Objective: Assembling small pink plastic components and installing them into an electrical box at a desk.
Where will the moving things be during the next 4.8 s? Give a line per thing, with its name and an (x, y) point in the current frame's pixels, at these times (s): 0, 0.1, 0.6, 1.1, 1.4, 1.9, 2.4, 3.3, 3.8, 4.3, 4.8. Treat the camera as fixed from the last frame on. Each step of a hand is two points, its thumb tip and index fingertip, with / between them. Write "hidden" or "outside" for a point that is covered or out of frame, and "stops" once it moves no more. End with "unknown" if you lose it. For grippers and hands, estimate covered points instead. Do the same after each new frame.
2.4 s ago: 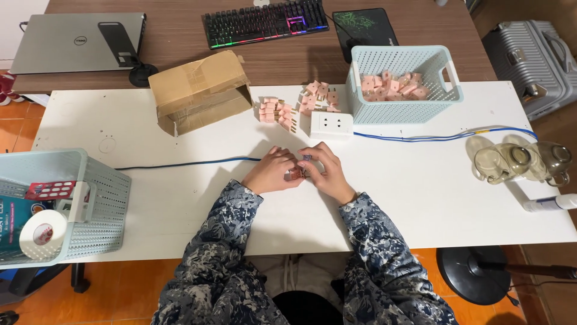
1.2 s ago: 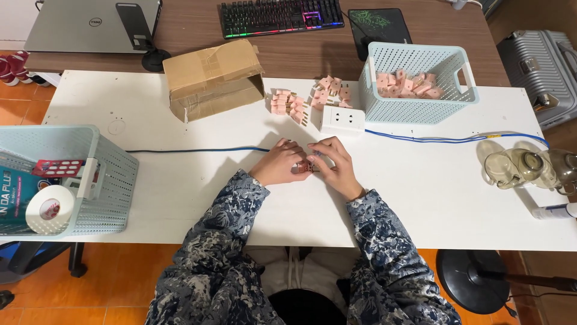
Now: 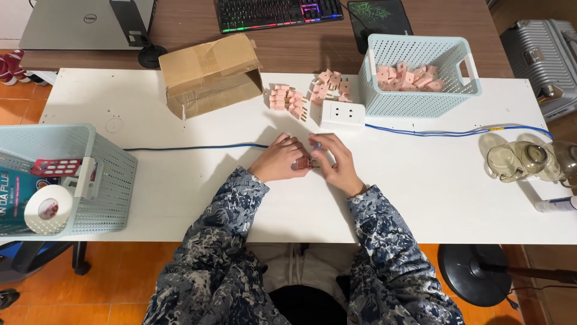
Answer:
clear-handled tester screwdriver: (316, 147) (315, 147) (320, 142) (322, 140) (332, 136) (351, 123) (332, 126) stops
left hand: (311, 168)/(303, 158) (311, 167)/(303, 158) (309, 165)/(301, 159) (308, 164)/(301, 159) (308, 162)/(305, 152) (304, 149)/(305, 140) (288, 135)/(288, 129) (289, 138)/(288, 134) (284, 135)/(285, 133) (276, 150)/(275, 146) (285, 149)/(280, 153)
right hand: (312, 151)/(310, 135) (310, 152)/(310, 136) (314, 150)/(316, 133) (318, 149)/(315, 134) (326, 143)/(330, 132) (341, 131)/(347, 122) (340, 135)/(337, 130) (314, 142)/(319, 134) (301, 146)/(309, 136) (306, 139)/(308, 132) (297, 150)/(298, 141)

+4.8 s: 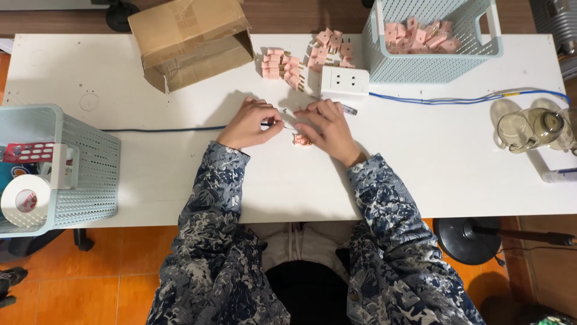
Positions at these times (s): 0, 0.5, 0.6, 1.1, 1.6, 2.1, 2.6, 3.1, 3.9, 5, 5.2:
right hand: (296, 126)/(296, 116) (295, 126)/(296, 124) (295, 127)/(296, 126) (296, 127)/(299, 117) (296, 127)/(299, 124) stops

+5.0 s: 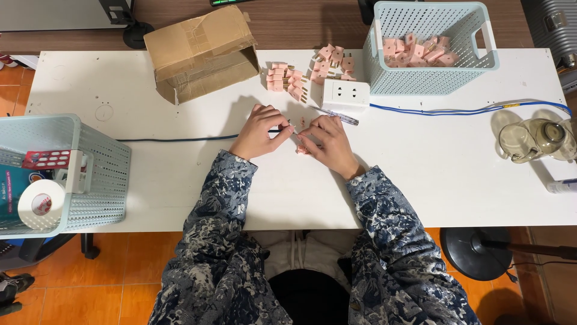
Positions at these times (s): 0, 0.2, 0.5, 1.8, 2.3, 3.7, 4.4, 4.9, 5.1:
brass plug pin: hidden hidden (316, 144) hidden hidden (311, 135) stops
left hand: (290, 128)/(286, 132) (290, 128)/(286, 132) (289, 126)/(285, 131) (302, 149)/(298, 141) (303, 149)/(298, 143) (297, 136)/(299, 133) (300, 140)/(303, 137) stops
right hand: (300, 137)/(303, 135) (300, 136)/(304, 136) (307, 135)/(312, 125) (311, 148)/(314, 140) (309, 147)/(315, 142) (312, 138)/(315, 134) (308, 141)/(308, 137) stops

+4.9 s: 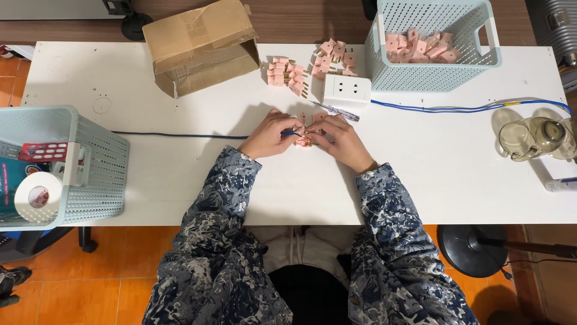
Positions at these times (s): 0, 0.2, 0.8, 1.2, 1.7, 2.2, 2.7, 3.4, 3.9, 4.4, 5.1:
brass plug pin: (307, 131) (308, 132) (307, 130) (308, 129) (317, 121) (317, 121) (314, 123) (312, 128) stops
left hand: (299, 135)/(302, 132) (300, 135)/(303, 132) (301, 133)/(302, 131) (302, 132)/(303, 129) (297, 122)/(294, 124) (297, 123)/(290, 128) (297, 126)/(289, 132) (298, 129)/(291, 135) (299, 132)/(294, 137) (302, 153)/(304, 125) (302, 144)/(304, 131)
right hand: (307, 136)/(308, 130) (306, 136)/(307, 131) (307, 134)/(308, 129) (308, 132)/(308, 128) (315, 124)/(316, 119) (315, 122)/(316, 118) (313, 125)/(313, 122) (311, 129)/(312, 126) (310, 132)/(312, 128) stops

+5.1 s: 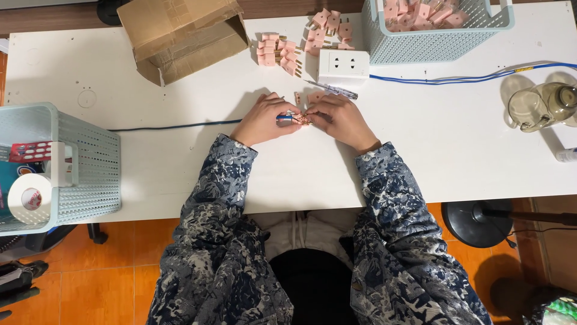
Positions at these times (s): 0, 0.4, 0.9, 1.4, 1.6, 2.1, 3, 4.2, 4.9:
clear-handled tester screwdriver: (333, 88) (333, 88) (333, 88) (333, 88) (333, 88) (333, 88) (332, 89) (312, 90) (311, 95)
right hand: (306, 117)/(308, 113) (305, 115)/(309, 112) (307, 115)/(308, 112) (311, 113)/(311, 110) (311, 113)/(311, 110) (311, 114)/(310, 112) (341, 94)/(347, 88) (318, 91)/(312, 76) (313, 98)/(314, 75)

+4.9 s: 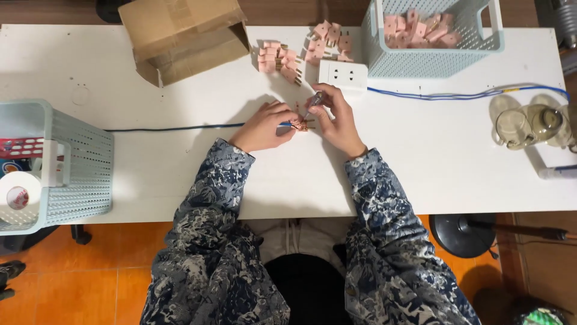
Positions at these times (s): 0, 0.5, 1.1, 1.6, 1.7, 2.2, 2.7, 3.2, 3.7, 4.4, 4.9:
right hand: (312, 106)/(314, 84) (314, 105)/(311, 86) (306, 109)/(304, 91) stops

